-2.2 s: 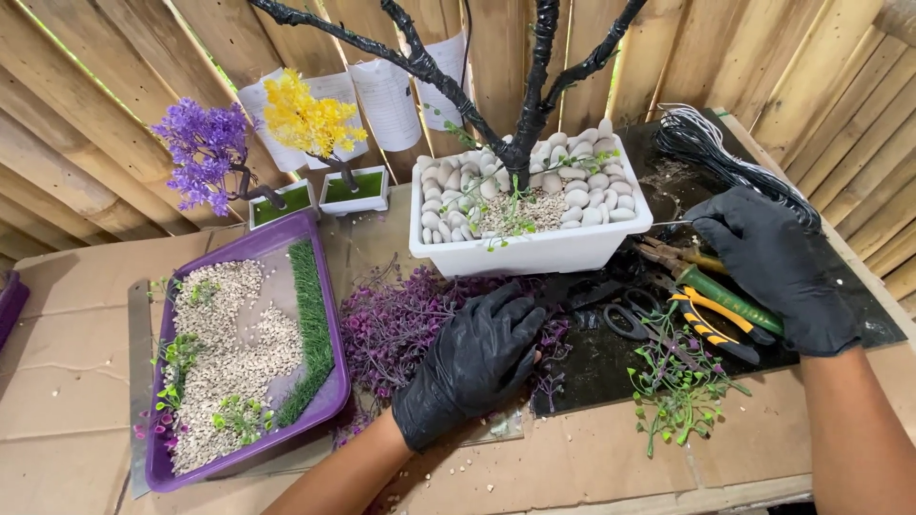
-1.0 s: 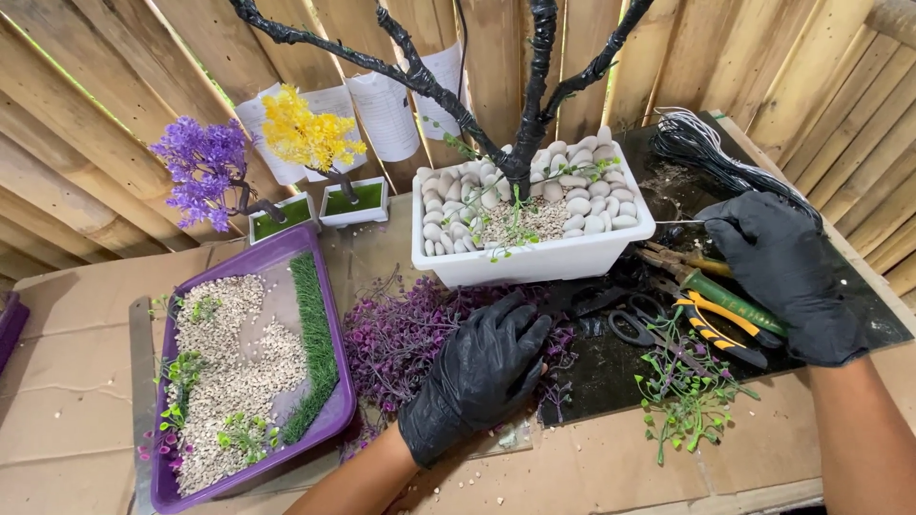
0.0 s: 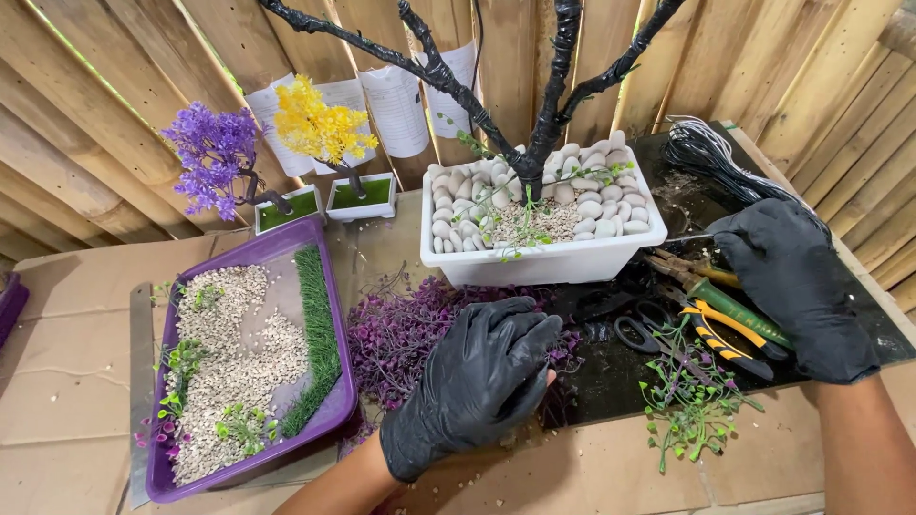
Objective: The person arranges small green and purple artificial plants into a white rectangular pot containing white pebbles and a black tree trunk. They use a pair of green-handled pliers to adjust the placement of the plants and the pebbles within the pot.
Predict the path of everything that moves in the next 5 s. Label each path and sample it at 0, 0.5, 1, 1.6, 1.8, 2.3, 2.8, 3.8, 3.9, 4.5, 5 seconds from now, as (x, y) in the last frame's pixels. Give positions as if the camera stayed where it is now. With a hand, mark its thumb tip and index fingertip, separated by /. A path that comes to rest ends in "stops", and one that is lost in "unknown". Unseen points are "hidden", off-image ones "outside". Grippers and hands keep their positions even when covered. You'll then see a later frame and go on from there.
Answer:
short white wire piece: (687, 237) (670, 266) (630, 303) (631, 298) (622, 297) (638, 329) (645, 357) (634, 363) (639, 365) (623, 334) (629, 365)
left hand: (549, 366)/(554, 319) (575, 364)/(576, 322) (575, 311)/(587, 334) (580, 312)/(581, 325) (575, 317)/(577, 317) (589, 326)/(592, 325) (597, 335)/(600, 332) (600, 332)/(600, 326) (605, 335)/(605, 330) (609, 336)/(606, 325) (613, 336)/(605, 323)
right hand: (725, 233)/(714, 233) (696, 257)/(685, 252) (652, 289)/(636, 287) (643, 295)/(637, 281) (668, 268)/(668, 264) (744, 264)/(740, 259) (742, 244)/(747, 259) (738, 226)/(726, 219) (741, 226)/(732, 222) (724, 234)/(712, 226) (718, 239)/(702, 229)

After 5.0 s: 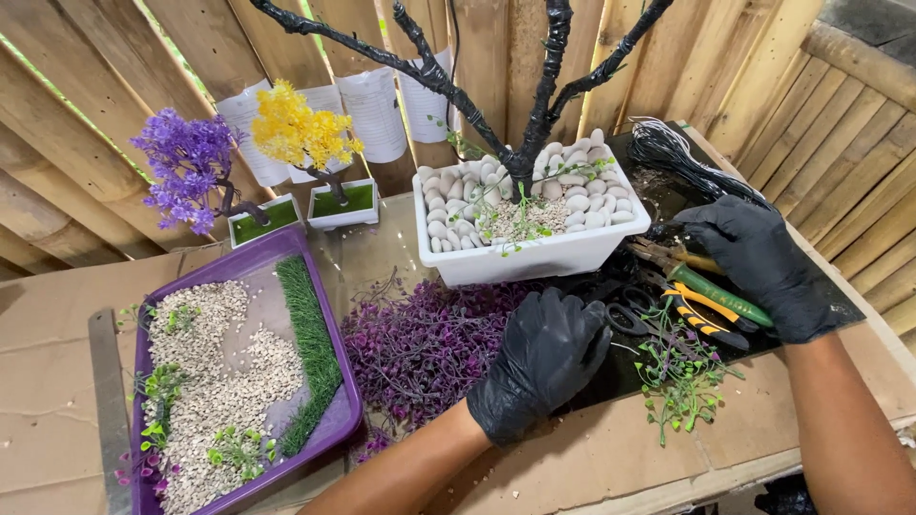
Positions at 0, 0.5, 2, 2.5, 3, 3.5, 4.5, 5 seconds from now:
short white wire piece: (624, 348) (604, 339) stops
thin black wire piece: (664, 223) (688, 202) (514, 172) stops
left hand: (614, 320)/(608, 308) (521, 251)/(524, 248) (482, 165)/(486, 163) (486, 181)/(488, 181) (485, 179)/(486, 184) (495, 186)/(499, 186) (501, 182)/(507, 163) (501, 185)/(507, 155)
right hand: (691, 225)/(676, 216) (733, 194)/(729, 187) (528, 182)/(548, 169) (518, 192)/(540, 172) (519, 195)/(541, 172) (522, 186)/(542, 169) (529, 179)/(542, 175) (530, 178)/(537, 174)

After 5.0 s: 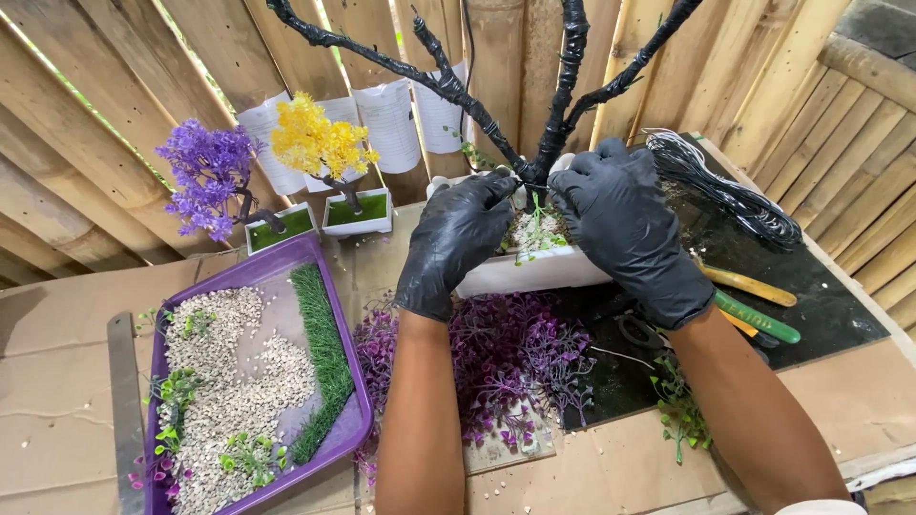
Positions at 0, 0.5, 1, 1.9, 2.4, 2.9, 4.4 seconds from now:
right hand: (548, 193)/(555, 189) (549, 191)/(558, 189) (555, 189)/(558, 182) (558, 186)/(569, 187) (547, 185)/(571, 185) (562, 190)/(575, 184) (570, 187)/(578, 186)

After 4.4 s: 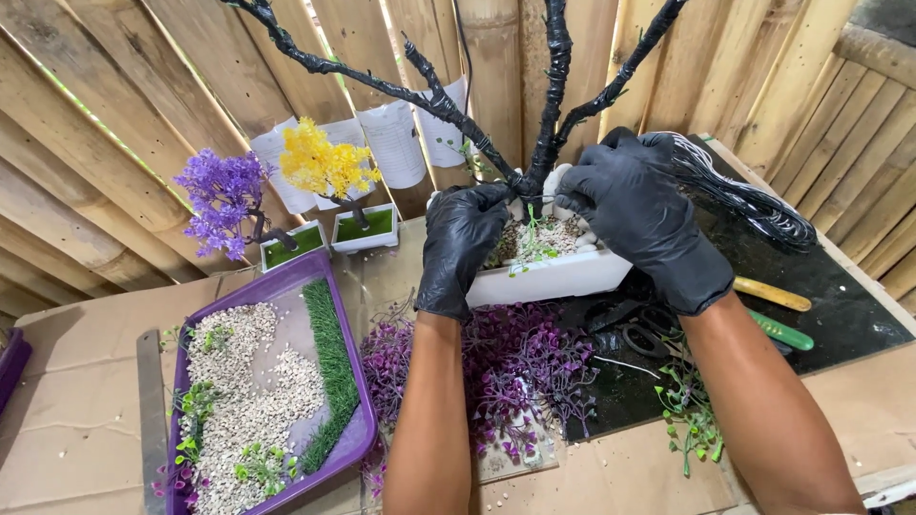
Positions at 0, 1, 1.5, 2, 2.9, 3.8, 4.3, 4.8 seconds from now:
right hand: (563, 197)/(571, 196) (566, 185)/(558, 181) (534, 182)/(572, 142) (521, 189)/(537, 166) (527, 196)/(533, 177) (524, 193)/(545, 170) (525, 200)/(542, 178) (554, 180)/(559, 169)

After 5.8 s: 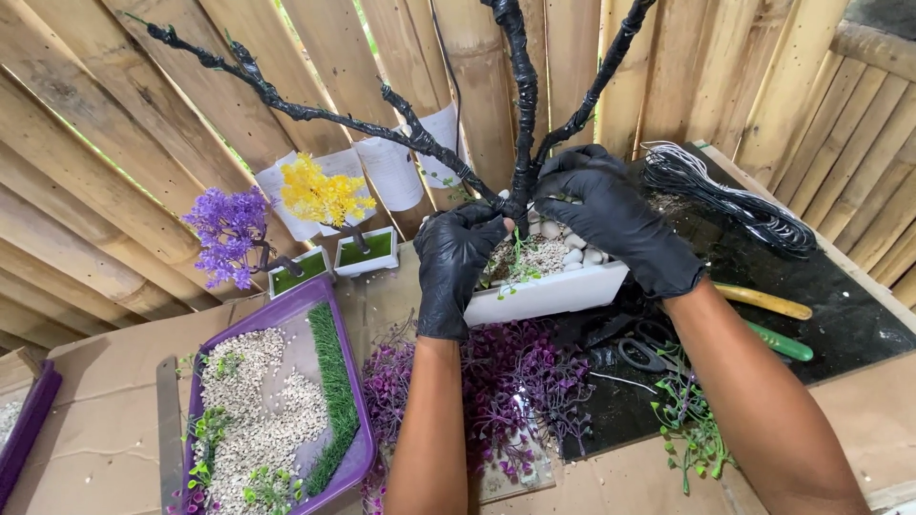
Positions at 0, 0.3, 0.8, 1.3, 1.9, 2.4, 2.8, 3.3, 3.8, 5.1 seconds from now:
right hand: (536, 205)/(535, 193) (536, 202)/(532, 194) (540, 201)/(542, 186) (542, 202)/(548, 204) (541, 212)/(544, 203) (564, 209)/(559, 165) (545, 214)/(547, 168) (516, 223)/(528, 180) (521, 220)/(532, 183) (527, 218)/(537, 188)

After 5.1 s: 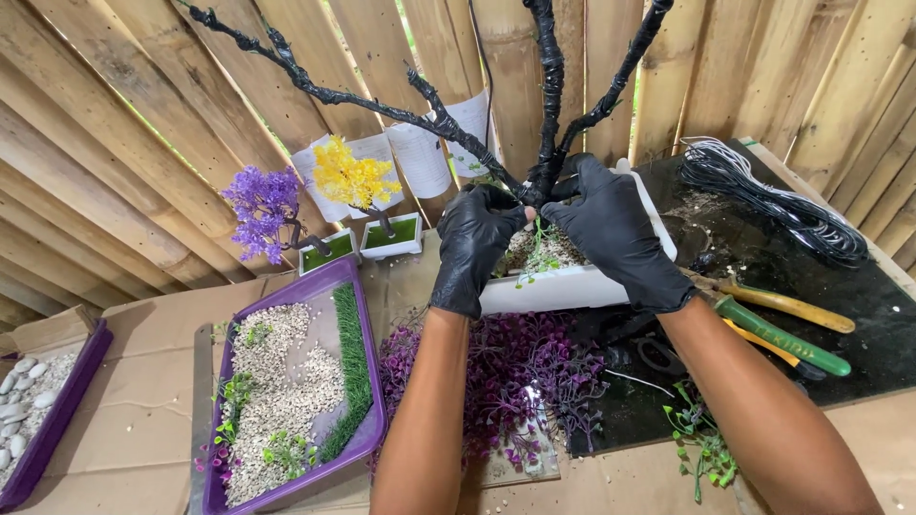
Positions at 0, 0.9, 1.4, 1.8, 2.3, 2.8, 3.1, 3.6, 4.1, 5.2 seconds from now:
left hand: (538, 210)/(517, 203) (519, 206)/(515, 213) (504, 219)/(517, 205) (503, 223)/(516, 205) (509, 225)/(517, 206) (511, 237)/(524, 209) (523, 235)/(527, 202) (509, 234)/(518, 200) (518, 218)/(519, 202) (540, 211)/(522, 200)
right hand: (546, 207)/(558, 177) (541, 207)/(551, 180) (540, 208)/(551, 179) (543, 209)/(556, 178) (542, 209)/(551, 201) (540, 208)/(547, 204) (541, 206)/(549, 204) (547, 204)/(551, 202) (549, 199)/(548, 195) (537, 205)/(550, 183)

